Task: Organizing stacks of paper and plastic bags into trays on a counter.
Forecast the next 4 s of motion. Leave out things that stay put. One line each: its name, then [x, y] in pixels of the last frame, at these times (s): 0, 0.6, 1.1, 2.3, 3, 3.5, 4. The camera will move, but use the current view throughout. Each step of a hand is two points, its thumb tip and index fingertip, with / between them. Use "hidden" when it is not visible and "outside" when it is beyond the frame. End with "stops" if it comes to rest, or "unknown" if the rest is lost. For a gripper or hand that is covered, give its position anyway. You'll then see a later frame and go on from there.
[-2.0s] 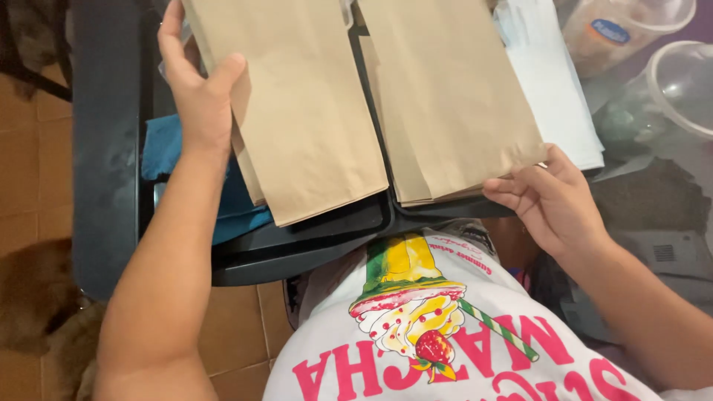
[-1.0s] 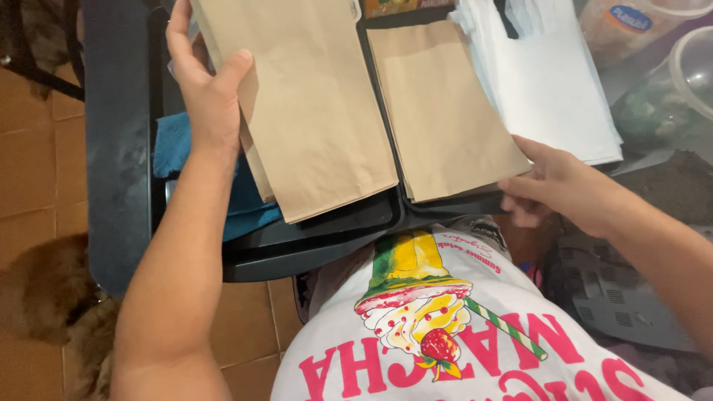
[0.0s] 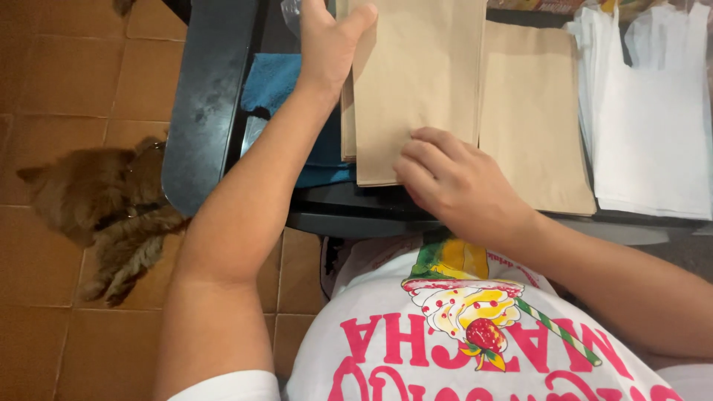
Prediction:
stack of brown paper bags: [412, 78] [410, 79] [392, 113] [412, 62] [407, 58] stops
brown paper bag: hidden [413, 79] [432, 65] [542, 105] [541, 104] [534, 106] [534, 106]
left hand: [368, 9]/outside [367, 9]/outside [356, 1]/outside [367, 1]/outside [367, 1]/outside [368, 1]/outside [361, 3]/outside
right hand: [409, 173]/[405, 166] [407, 167]/[391, 153] [466, 143]/[459, 130] [610, 182]/[597, 158] [474, 209]/[494, 157] [476, 211]/[484, 180] [536, 196]/[536, 184]

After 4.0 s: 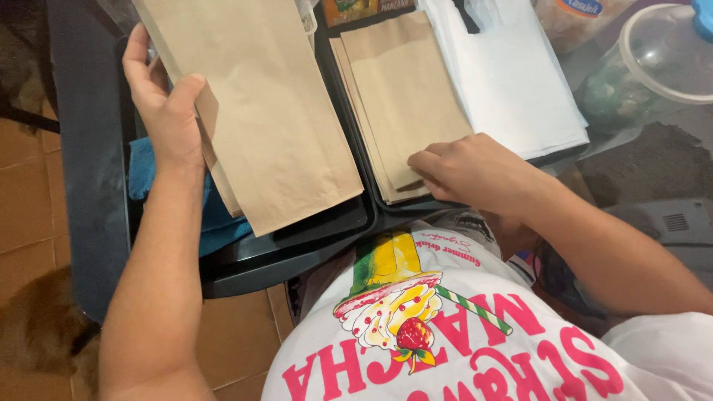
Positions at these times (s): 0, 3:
stack of brown paper bags: [258, 108] [271, 125]
left hand: [193, 75]/[139, 35] [195, 77]/[165, 54]
right hand: [432, 181]/[428, 170] [312, 200]/[291, 194]

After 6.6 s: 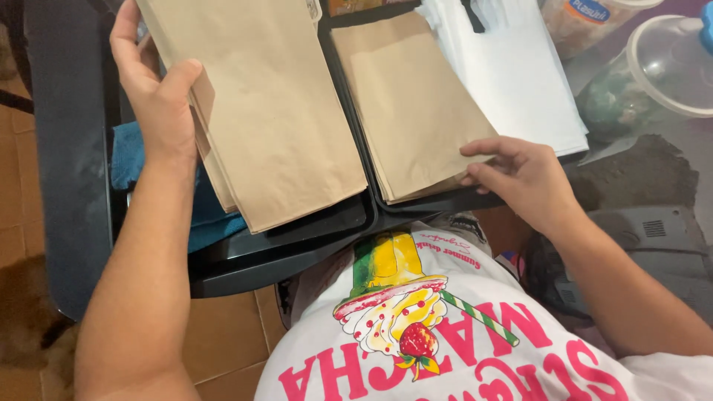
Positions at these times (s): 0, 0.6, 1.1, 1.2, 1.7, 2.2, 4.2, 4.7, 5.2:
stack of brown paper bags: [265, 106] [272, 111] [273, 113] [272, 113] [268, 113] [262, 112] hidden hidden [269, 130]
brown paper bag: [410, 102] [405, 107] [403, 106] [405, 105] [409, 107] [396, 99] [382, 111] stops
right hand: [470, 168]/[463, 154] [471, 169]/[462, 173] [467, 189]/[474, 195] [471, 198]/[490, 204] [470, 152]/[478, 117] [460, 173]/[438, 141] [311, 207]/[304, 191] [292, 201]/[274, 177] [310, 185]/[265, 155]

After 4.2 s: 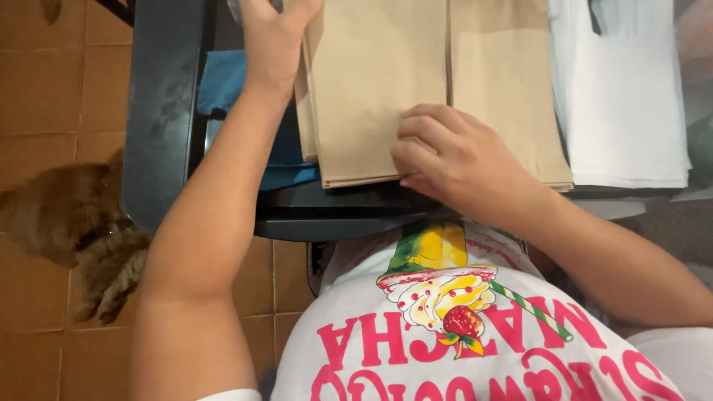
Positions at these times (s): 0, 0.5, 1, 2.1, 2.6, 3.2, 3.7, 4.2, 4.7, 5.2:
stack of brown paper bags: hidden hidden [364, 86] [363, 60] [356, 64] [383, 75] [376, 93] [369, 110] [372, 66] [364, 57]
brown paper bag: hidden [374, 83] [381, 71] [547, 89] [521, 91] [562, 117] stops
brown paper bag: hidden hidden hidden hidden hidden [392, 71] [381, 55] [442, 48] [687, 51] [613, 64]
right hand: [399, 173]/[401, 155] [378, 163]/[370, 133] [397, 151]/[366, 109] [566, 170]/[581, 158] [536, 181]/[539, 163] [390, 169]/[392, 151] [422, 124]/[416, 119] [482, 81]/[479, 63] outside [668, 146]/outside

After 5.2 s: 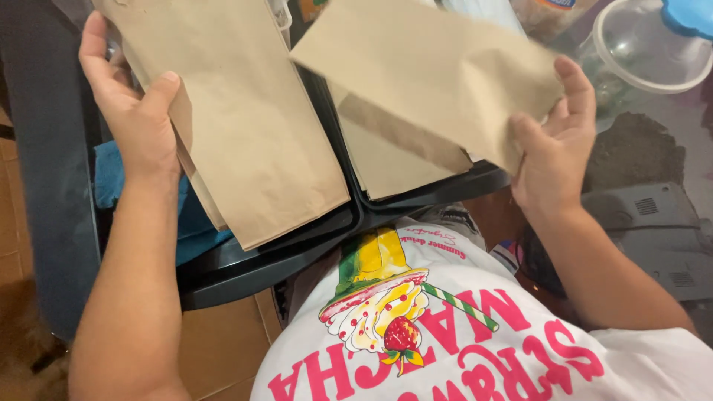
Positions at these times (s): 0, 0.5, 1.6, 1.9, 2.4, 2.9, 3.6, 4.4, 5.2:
stack of brown paper bags: [239, 117] [244, 120] [256, 120] [182, 156] [182, 169] [179, 175] stops
brown paper bag: [429, 72] [397, 97] [344, 106] [344, 106] [344, 106] [344, 106] [344, 106] [344, 106] hidden
brown paper bag: hidden hidden hidden hidden hidden [195, 165] [184, 172] [175, 165] [416, 93]
left hand: [170, 73]/[97, 23] [167, 72]/[96, 25] [66, 71]/outside [121, 188]/[31, 207] [181, 269]/[95, 233] [235, 233]/[197, 181] [261, 232]/[261, 186] [255, 209]/[257, 166] [319, 218]/[315, 191]
right hand: [514, 120]/[562, 66] [443, 183]/[460, 120] [354, 169]/[342, 116] [303, 158]/[286, 137] [305, 136]/[288, 108] [335, 154]/[314, 123] [331, 216]/[312, 153] [323, 192]/[294, 138] [483, 128]/[469, 106]

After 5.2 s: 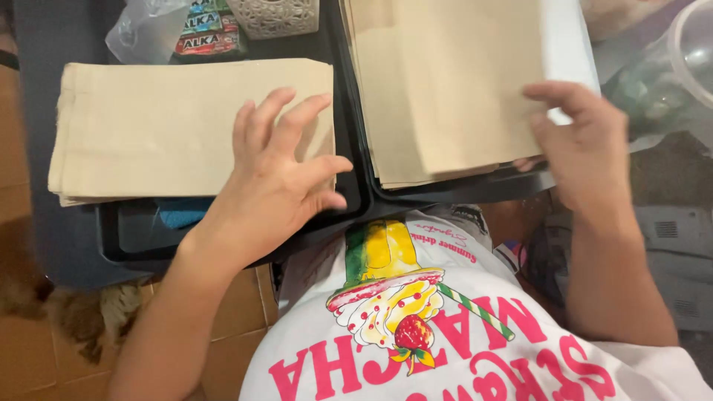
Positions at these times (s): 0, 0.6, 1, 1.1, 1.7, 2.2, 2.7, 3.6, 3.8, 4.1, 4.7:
brown paper bag: [474, 72] [405, 82] [405, 82] [405, 82] [405, 82] hidden hidden hidden hidden hidden hidden
brown paper bag: [195, 126] [192, 131] [189, 132] [189, 131] [242, 116] [441, 78] [419, 85] [407, 85] stops
brown paper bag: hidden hidden hidden hidden hidden [203, 131] [203, 131] [187, 129] [185, 130] [203, 125] [497, 58]
left hand: [339, 199]/[340, 168] [332, 205]/[332, 176] [301, 187]/[322, 149] [277, 183]/[313, 143] [284, 173]/[260, 154] [338, 196]/[342, 157] [335, 194]/[347, 156] [300, 172]/[307, 157] [295, 167]/[290, 145] [300, 168]/[320, 143] [339, 191]/[346, 143]
right hand: [536, 123]/[525, 96] [453, 149]/[455, 99] [390, 177]/[380, 135] [381, 169]/[374, 132] [421, 120]/[412, 138] [523, 134]/[512, 129] [480, 151]/[471, 154] [392, 176]/[384, 149] [381, 167]/[375, 140] [334, 183]/[333, 164] [564, 106]/[588, 93]

